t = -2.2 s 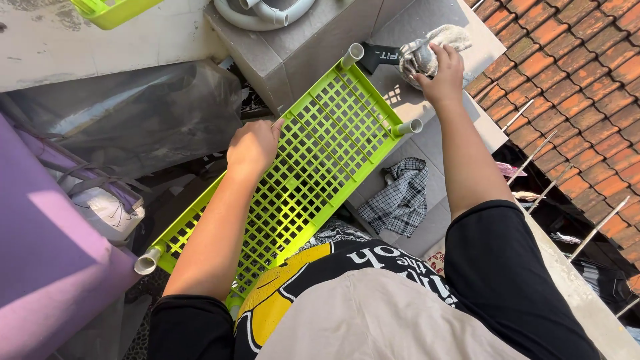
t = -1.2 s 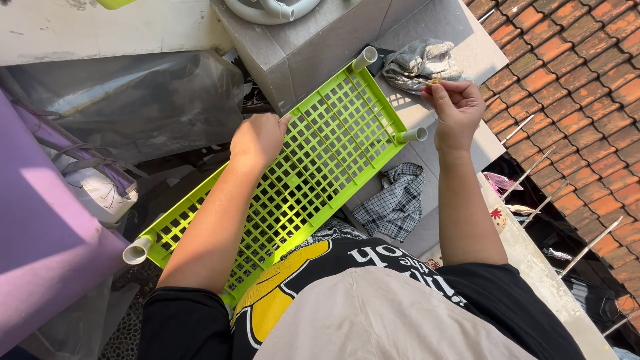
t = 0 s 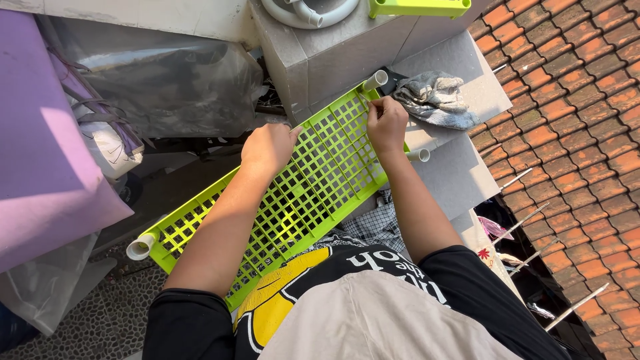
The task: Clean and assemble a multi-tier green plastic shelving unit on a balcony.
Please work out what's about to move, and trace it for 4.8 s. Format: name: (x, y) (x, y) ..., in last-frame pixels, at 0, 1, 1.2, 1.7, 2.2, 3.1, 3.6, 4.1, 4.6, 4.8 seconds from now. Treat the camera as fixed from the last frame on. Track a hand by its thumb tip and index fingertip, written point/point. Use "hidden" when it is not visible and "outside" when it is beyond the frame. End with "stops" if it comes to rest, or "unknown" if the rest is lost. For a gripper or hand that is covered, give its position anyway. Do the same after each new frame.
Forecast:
green plastic lattice shelf with gray tube legs: (297, 190) (291, 199) (290, 203) (284, 207) (283, 204) (283, 199) (282, 198) (291, 198) stops
small thin twig: (375, 104) (338, 83) (277, 91) (274, 89) (385, 124) (400, 149) (409, 163) (369, 114) (364, 105) (369, 99)
left hand: (300, 129)/(286, 144) (287, 140)/(275, 156) (283, 147)/(273, 163) (276, 149)/(268, 164) (278, 145)/(266, 159) (281, 138)/(268, 153) (281, 137)/(269, 153) (293, 136)/(280, 152) stops
right hand: (370, 102)/(375, 106) (345, 88)/(348, 88) (288, 91)/(293, 92) (275, 87)/(276, 84) (387, 120)/(387, 116) (399, 170)/(401, 169) (407, 171)/(413, 172) (375, 124)/(379, 123) (361, 108)/(366, 111) (370, 104)/(375, 108)

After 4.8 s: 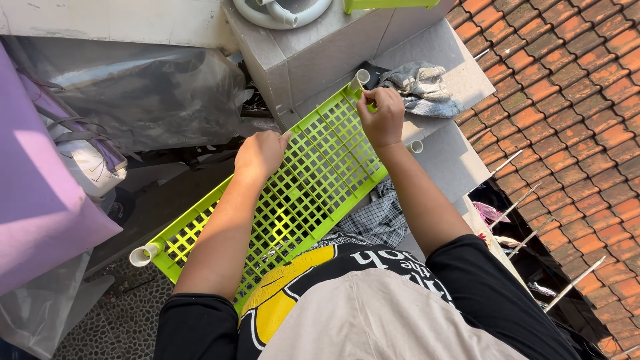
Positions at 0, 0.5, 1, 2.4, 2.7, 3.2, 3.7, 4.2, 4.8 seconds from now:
green plastic lattice shelf with gray tube legs: (292, 193) (277, 200) (266, 203) (275, 189) (275, 188) stops
gray cleaning rag: (421, 89) (421, 89) (421, 94) (428, 134) (427, 137) (434, 148) (404, 137) (395, 145) (390, 142)
small thin twig: (361, 90) (381, 99) (358, 115) hidden hidden hidden hidden hidden hidden
left hand: (290, 132)/(277, 151) (265, 141)/(258, 159) (255, 140)/(248, 160) (275, 124)/(265, 141) (275, 126)/(263, 145) (284, 125)/(272, 141) stops
right hand: (362, 94)/(368, 98) (388, 97)/(390, 95) (420, 118)/(427, 107) (410, 160)/(432, 139) (426, 151)/(436, 137) (452, 152)/(456, 125) (410, 133)/(410, 107) (402, 156)/(410, 140) (394, 156)/(396, 127)

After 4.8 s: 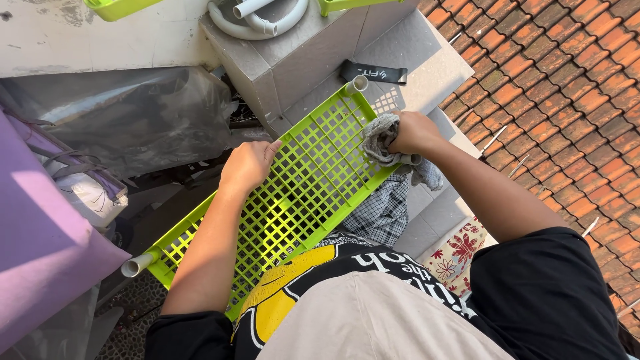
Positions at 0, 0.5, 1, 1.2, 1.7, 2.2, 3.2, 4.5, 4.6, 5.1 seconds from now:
gray cleaning rag: (385, 141) (342, 138) (325, 145) (334, 117) (335, 94) (346, 98) (339, 124) (338, 133) (343, 132) (365, 162)
right hand: (390, 152)/(388, 124) (354, 140)/(342, 112) (325, 144)/(308, 131) (354, 113)/(341, 96) (339, 90)/(360, 67) (361, 98)/(372, 76) (348, 121)/(354, 102) (356, 130)/(349, 107) (365, 133)/(362, 114) (378, 171)/(382, 169)

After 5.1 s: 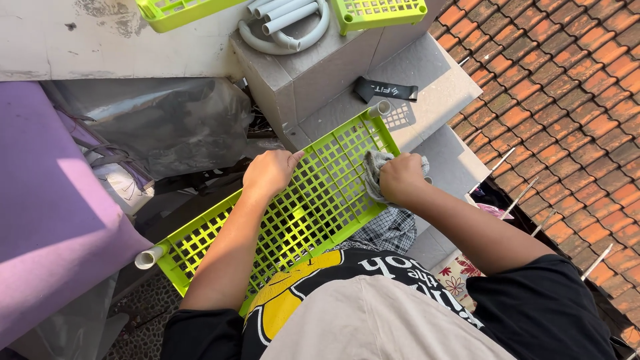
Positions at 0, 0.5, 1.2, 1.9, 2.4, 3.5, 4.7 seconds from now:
green plastic lattice shelf with gray tube legs: (297, 212) (290, 206) (297, 202) (302, 192) (336, 162) (349, 174) (339, 177)
gray cleaning rag: (378, 173) (475, 138) (384, 191) (389, 188) (382, 178) (388, 154) (417, 122)
left hand: (302, 153)/(291, 169) (283, 145)/(275, 165) (296, 144)/(284, 162) (301, 132)/(287, 153) (330, 109)/(316, 127) (354, 111)/(340, 127) (351, 116)/(334, 134)
right hand: (391, 181)/(394, 180) (488, 142)/(486, 125) (409, 194)/(401, 177) (399, 189)/(402, 166) (396, 170)/(395, 146) (352, 161)/(366, 124) (419, 120)/(425, 94)

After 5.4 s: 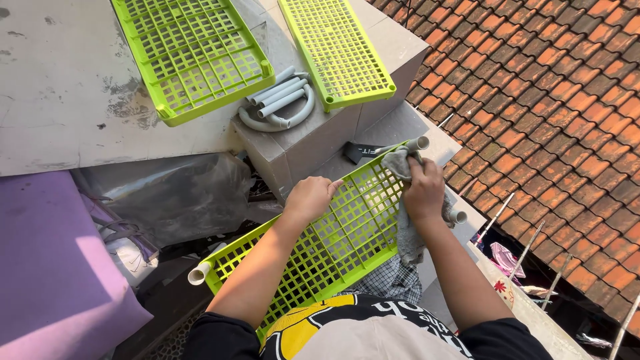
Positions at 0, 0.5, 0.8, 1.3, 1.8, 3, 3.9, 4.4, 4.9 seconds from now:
green plastic lattice shelf with gray tube legs: (328, 237) (321, 237) (316, 239) (319, 237) (322, 238) (336, 211) (368, 163) stops
gray cleaning rag: (404, 190) (390, 184) (391, 184) (382, 196) (398, 190) (428, 220) (358, 240) (372, 169) (371, 154)
left hand: (342, 181)/(329, 196) (337, 178)/(324, 194) (335, 181)/(321, 195) (340, 179)/(324, 193) (344, 181)/(329, 193) (339, 166)/(322, 175) (337, 137)/(326, 147) (347, 149)/(341, 160) (351, 152)/(341, 161)
right hand: (411, 178)/(411, 157) (389, 176)/(391, 158) (391, 175)/(396, 158) (384, 189)/(384, 174) (404, 180)/(396, 169) (427, 220)/(420, 208) (379, 250)/(366, 231) (377, 180)/(377, 146) (377, 158)/(372, 132)

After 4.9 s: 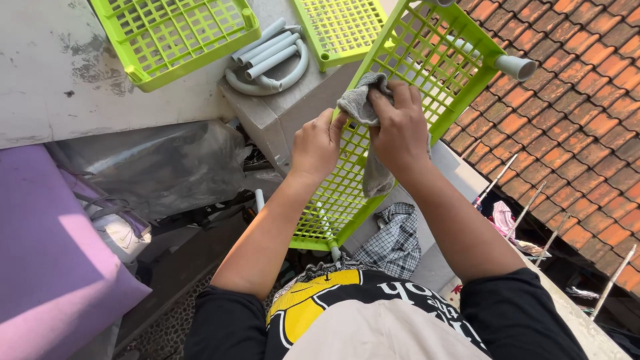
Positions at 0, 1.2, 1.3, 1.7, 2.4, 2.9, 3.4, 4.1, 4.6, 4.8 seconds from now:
green plastic lattice shelf with gray tube legs: (368, 125) (374, 126) (376, 126) (367, 118) (406, 116) (409, 124) (395, 113) (375, 107) (368, 89) (375, 89)
gray cleaning rag: (367, 115) (356, 169) (387, 136) (446, 141) (471, 123) (465, 126) (421, 163) (391, 192) (406, 217) (430, 188)
left hand: (345, 114)/(335, 124) (341, 105)/(330, 122) (345, 110)/(332, 127) (324, 107)/(319, 122) (371, 128)/(352, 135) (372, 132)/(354, 140) (363, 119)/(345, 130) (341, 92)/(325, 105) (329, 69)/(314, 84) (336, 72)/(322, 82)
right hand: (373, 119)/(368, 90) (371, 173)/(363, 150) (394, 141)/(400, 115) (463, 132)/(468, 119) (477, 108)/(478, 102) (471, 112)/(473, 114) (419, 156)/(425, 156) (385, 186)/(393, 182) (404, 191)/(408, 188) (435, 171)/(436, 169)

